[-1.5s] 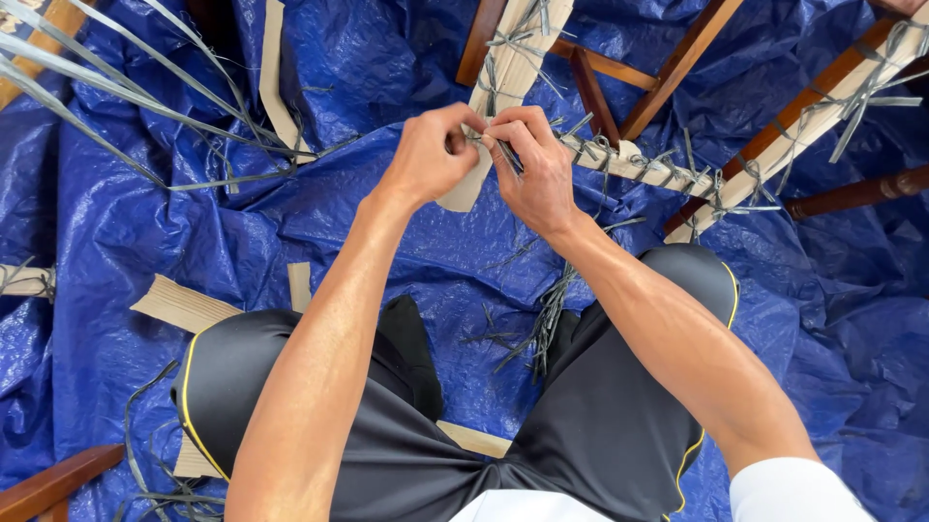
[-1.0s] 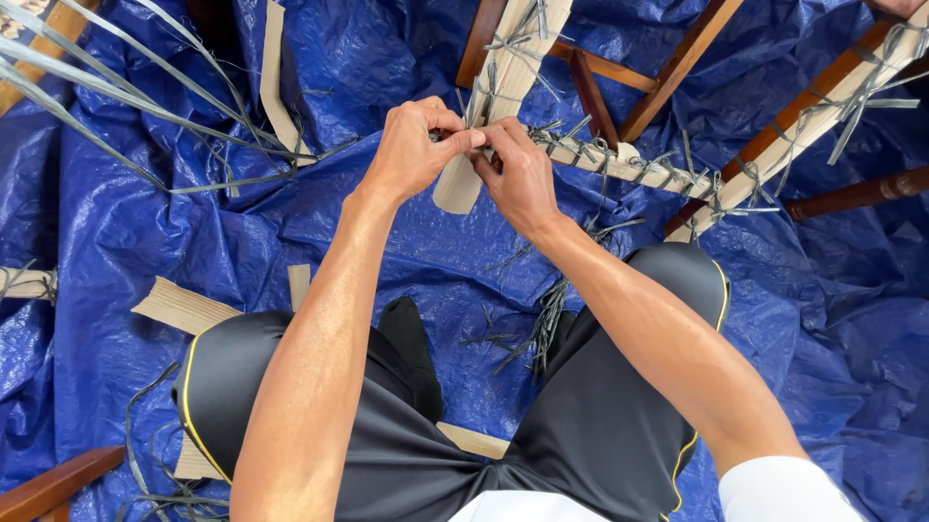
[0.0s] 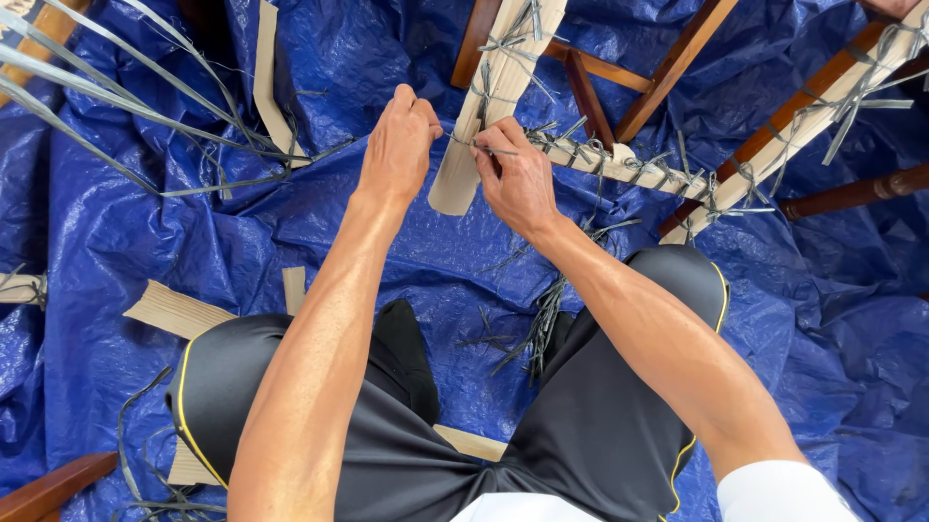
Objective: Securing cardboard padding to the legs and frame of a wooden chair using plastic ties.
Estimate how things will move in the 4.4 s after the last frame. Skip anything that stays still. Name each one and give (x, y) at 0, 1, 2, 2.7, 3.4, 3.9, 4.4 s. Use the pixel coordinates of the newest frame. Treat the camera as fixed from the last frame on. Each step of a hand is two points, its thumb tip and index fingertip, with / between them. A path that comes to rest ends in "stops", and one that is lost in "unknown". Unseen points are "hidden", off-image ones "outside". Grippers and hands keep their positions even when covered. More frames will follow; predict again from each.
left hand: (436, 135)/(430, 133) (462, 131)/(451, 137) (457, 152)/(457, 140) (458, 147)/(455, 141) (459, 132)/(457, 139) (434, 127)/(437, 134) (430, 123)/(430, 127)
right hand: (475, 150)/(477, 147) (468, 151)/(465, 141) (469, 152)/(462, 143) (471, 153)/(472, 140) (466, 147)/(477, 138) (469, 163)/(481, 159) (514, 188)/(528, 172)

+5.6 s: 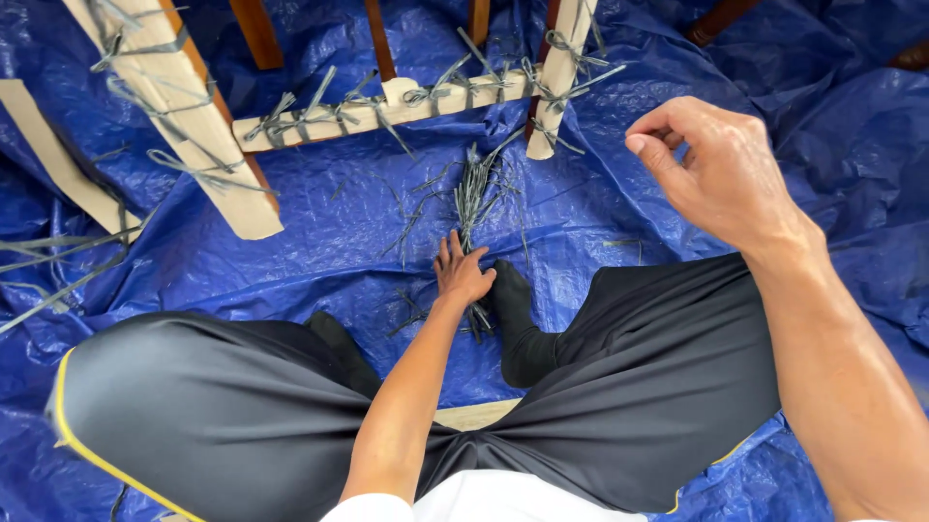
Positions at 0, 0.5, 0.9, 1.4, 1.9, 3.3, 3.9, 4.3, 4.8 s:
bundle of grey plastic ties: (469, 232) (436, 245) (382, 261) (347, 269) (371, 274) (437, 245) stops
grey plastic tie: hidden hidden hidden hidden (429, 198) (372, 183) (381, 170) (346, 142) (322, 111)
left hand: (494, 272)/(485, 248) (437, 246)/(433, 240) (369, 247)/(372, 243) (338, 262)/(337, 256) (361, 270)/(359, 264) (432, 311)/(437, 297) (364, 520)/(346, 471) (174, 265)/(173, 230) (197, 128)/(204, 99)
right hand: (632, 141)/(639, 133) (619, 134)/(622, 127) (576, 143)/(578, 131) (538, 201)/(540, 187) (468, 203)/(471, 165) (424, 159)/(441, 166) (417, 158)/(425, 172) (390, 135)/(394, 153) (355, 117)/(364, 119)

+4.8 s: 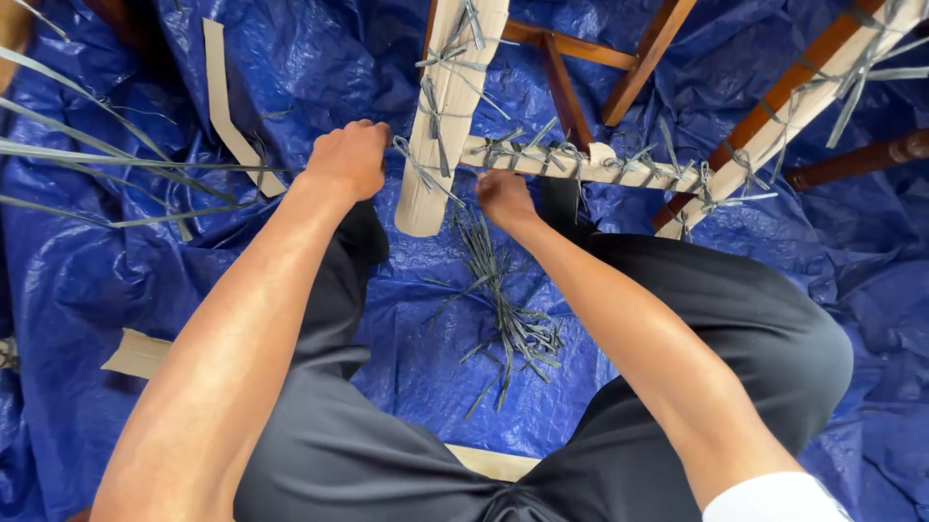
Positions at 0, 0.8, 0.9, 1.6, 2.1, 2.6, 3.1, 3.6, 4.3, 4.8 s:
grey plastic tie: (464, 171) (461, 215) (459, 215) (400, 177) (425, 189) (422, 195) (423, 186) (425, 203) (404, 211) (412, 190)
left hand: (372, 163)/(384, 140) (378, 162)/(385, 158) (376, 161)/(380, 158) (378, 187)/(363, 189) (381, 168)/(365, 179) (391, 198)/(386, 194) (408, 237)/(401, 238) (412, 219)/(409, 217) (354, 217)/(346, 217) (444, 236)/(421, 185)
right hand: (482, 181)/(486, 183) (472, 215)/(471, 221) (474, 226)/(481, 231) (459, 223)/(466, 212) (433, 206)/(429, 192) (429, 208)/(427, 198) (425, 193)/(432, 184) (431, 209)/(427, 202) (418, 198)/(424, 197) (423, 195)/(421, 193)

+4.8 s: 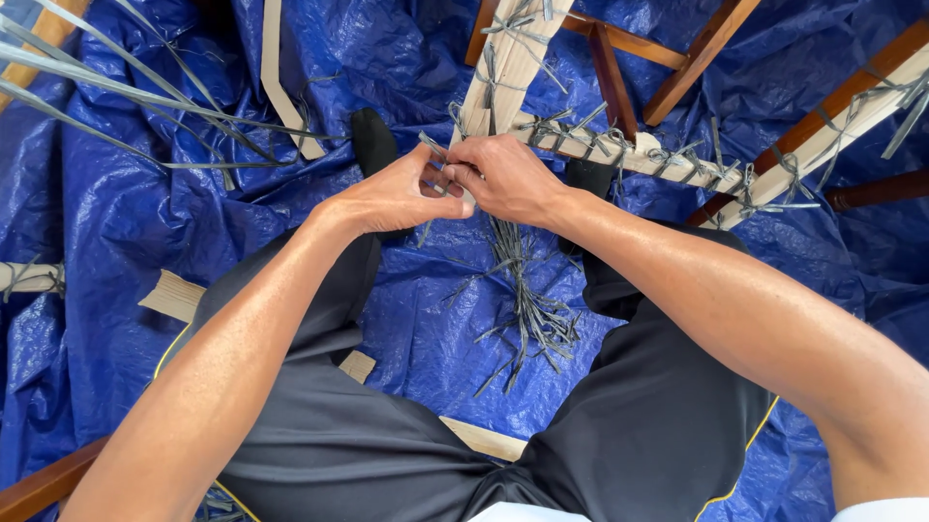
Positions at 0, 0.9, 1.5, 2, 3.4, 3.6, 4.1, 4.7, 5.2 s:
left hand: (467, 213)/(447, 163) (415, 288)/(422, 267) (437, 172)/(434, 166) (453, 160)/(449, 183) (443, 174)/(446, 155) (449, 155)/(441, 151) (442, 159)/(430, 162) (421, 159)/(418, 154) (424, 195)/(419, 183)
right hand: (451, 169)/(448, 169) (446, 164)/(452, 169) (456, 183)/(451, 174) (454, 175)/(463, 164) (454, 149)/(464, 150) (445, 141)/(454, 141) (448, 173)/(454, 166) (445, 174)/(448, 166) (446, 168)/(445, 163)

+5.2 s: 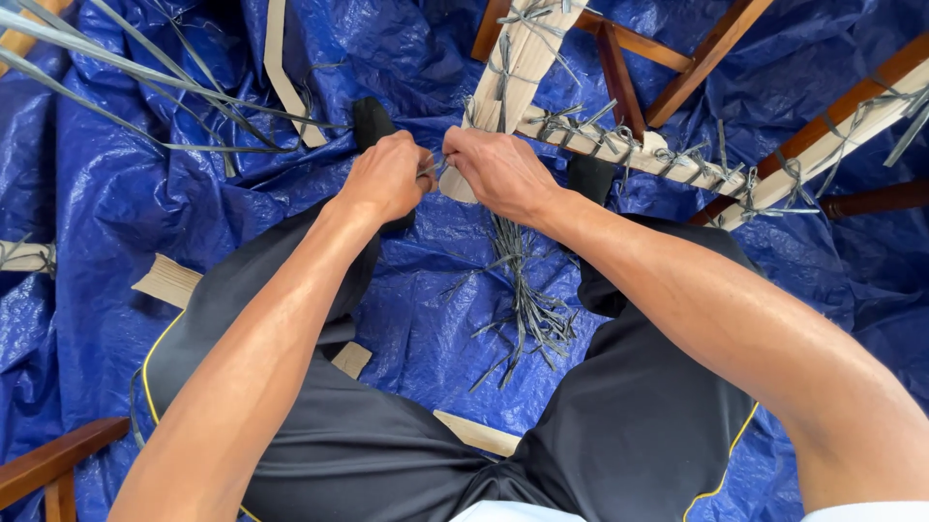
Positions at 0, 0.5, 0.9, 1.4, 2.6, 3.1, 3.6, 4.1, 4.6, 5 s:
grey plastic tie: (437, 165) (435, 166) (437, 156) (438, 166) (434, 162) (441, 160) (441, 153) (469, 172) stops
left hand: (429, 185)/(423, 172) (419, 179)/(415, 176) (407, 126)/(409, 128) (447, 165)/(443, 150) (446, 160)/(440, 158) (443, 152)/(445, 137) (438, 152)/(435, 146) (417, 171)/(419, 165) (512, 283)/(512, 270) (498, 282)/(500, 273)
right hand: (454, 159)/(452, 153) (451, 161)/(446, 158) (445, 162)/(452, 159) (453, 164)/(450, 158) (462, 159)/(452, 142) (463, 156)/(459, 143) (472, 166)/(465, 153) (484, 180)/(494, 152) (585, 198)/(598, 178) (664, 190)/(672, 181)

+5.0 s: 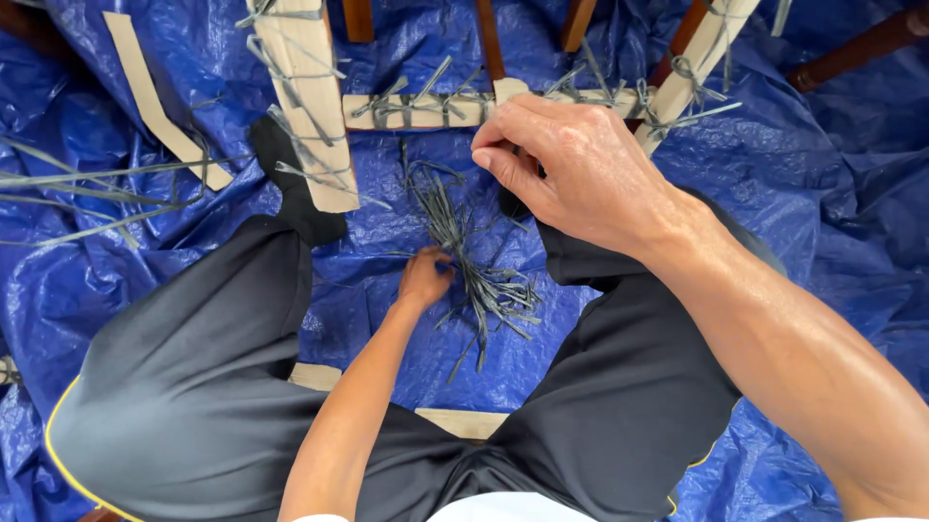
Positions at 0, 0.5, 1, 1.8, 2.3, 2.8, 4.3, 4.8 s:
grey plastic tie: (440, 261) (472, 268) (420, 135) outside outside outside outside outside
left hand: (449, 273)/(449, 263) (472, 266)/(477, 263) (414, 158)/(420, 156) outside outside outside outside outside
right hand: (486, 162)/(492, 150) (472, 161)/(479, 147) (437, 161)/(439, 171) outside outside outside outside outside

